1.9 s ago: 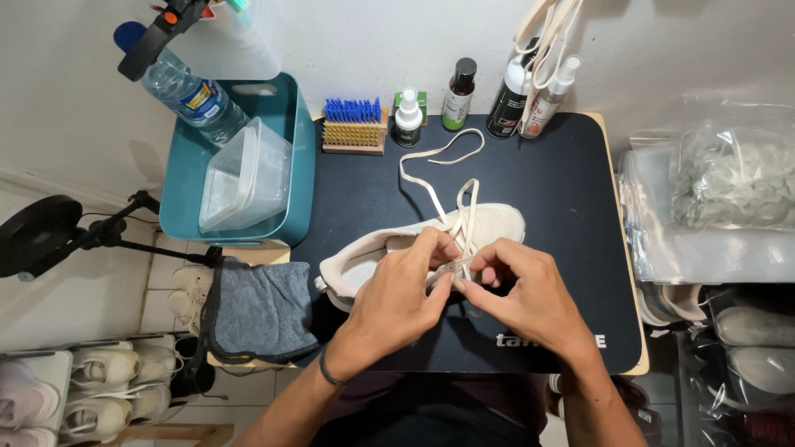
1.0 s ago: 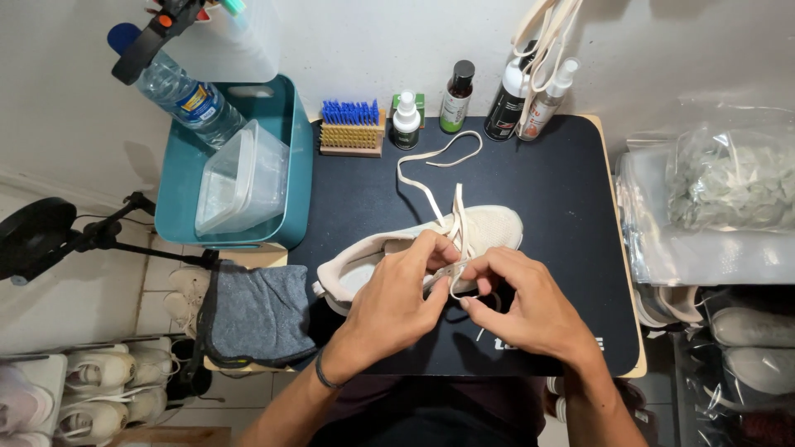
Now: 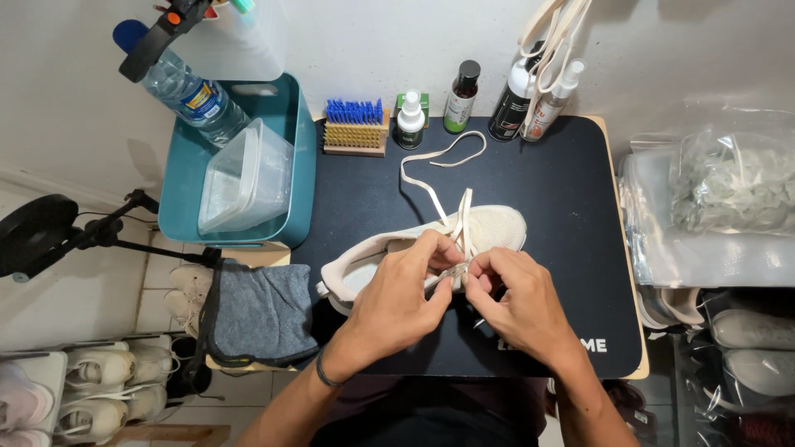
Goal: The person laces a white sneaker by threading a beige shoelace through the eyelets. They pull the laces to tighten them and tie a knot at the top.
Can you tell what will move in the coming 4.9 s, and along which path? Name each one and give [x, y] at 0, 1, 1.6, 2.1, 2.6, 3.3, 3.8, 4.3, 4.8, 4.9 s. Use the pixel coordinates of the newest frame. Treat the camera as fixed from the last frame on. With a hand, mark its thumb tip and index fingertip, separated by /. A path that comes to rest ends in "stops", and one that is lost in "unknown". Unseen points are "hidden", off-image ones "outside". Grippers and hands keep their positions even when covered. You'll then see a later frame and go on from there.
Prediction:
left hand: [453, 279]/[457, 257] [452, 281]/[456, 258] [452, 279]/[454, 259] [451, 279]/[449, 258] [453, 280]/[449, 259] [410, 263]/[388, 267] [401, 262]/[392, 258] [418, 264]/[421, 217] [437, 252]/[419, 217] [435, 229]/[419, 201]
right hand: [465, 280]/[476, 285] [462, 287]/[478, 293] [466, 308]/[491, 314] [464, 300]/[479, 289] [464, 300]/[483, 303] [486, 267]/[498, 282] [488, 195]/[474, 208] [500, 201]/[491, 221] [499, 200]/[486, 208] [499, 200]/[486, 209]

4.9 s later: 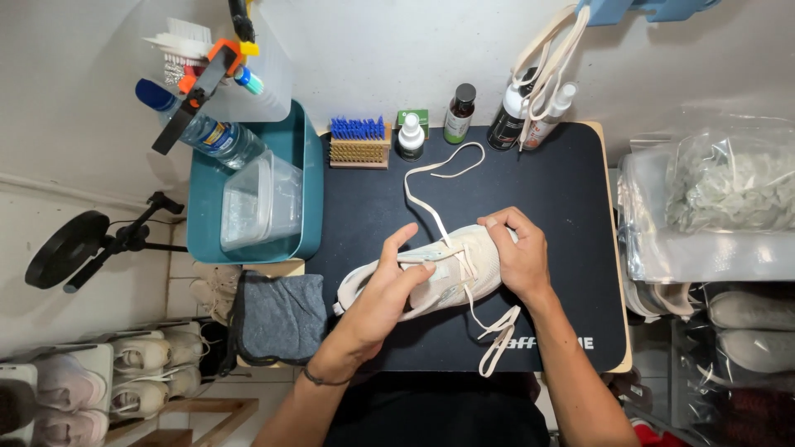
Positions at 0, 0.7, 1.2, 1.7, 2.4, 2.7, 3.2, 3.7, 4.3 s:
beige shoelace: [465, 262] [465, 262] [460, 260] [458, 253] [438, 246] [435, 237] [445, 252] stops
left hand: [429, 264]/[417, 229] [415, 241]/[429, 212] [410, 256]/[425, 246] [432, 249]/[421, 235] [425, 235]/[420, 238] [428, 232]/[426, 239] [427, 235]/[427, 243] [440, 254]/[439, 264] [440, 253]/[442, 265]
right hand: [491, 219]/[480, 226] [482, 245]/[490, 260] [470, 276]/[469, 296] [454, 206]/[450, 212] [445, 216]/[440, 225] [434, 252]/[435, 261] [480, 299]/[482, 301] [452, 276]/[455, 287] [462, 260]/[455, 262]

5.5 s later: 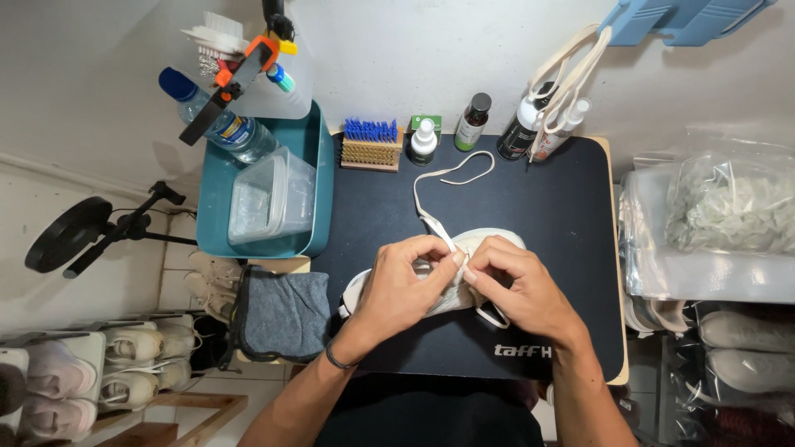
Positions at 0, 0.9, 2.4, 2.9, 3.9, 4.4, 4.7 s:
beige shoelace: [456, 252] [453, 254] [450, 247] [448, 246] [441, 251] [440, 246] [438, 243]
left hand: [460, 255]/[456, 269] [458, 268]/[454, 277] [434, 256]/[439, 258] [432, 250]/[434, 261] [404, 197]/[412, 201] [448, 259]/[446, 243] [427, 225]/[428, 227]
right hand: [465, 274]/[470, 286] [453, 251]/[452, 252] [453, 267]/[457, 279] [451, 264]/[458, 273] [446, 250]/[441, 251] [432, 199]/[424, 202] [440, 211]/[437, 217]

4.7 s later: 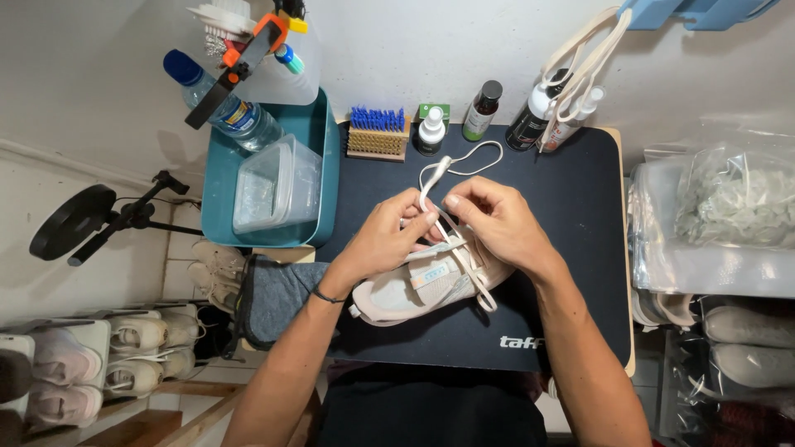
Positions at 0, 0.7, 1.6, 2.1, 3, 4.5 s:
left hand: [436, 216]/[437, 217] [446, 225]/[442, 227] [447, 236]/[442, 237] [438, 216]/[432, 221] [432, 281]/[430, 274] [436, 266]/[451, 227]
right hand: [450, 201]/[447, 207] [443, 196]/[439, 192] [443, 203]/[445, 212] [455, 217]/[456, 229] [476, 235]/[474, 240] [455, 242]/[451, 247]

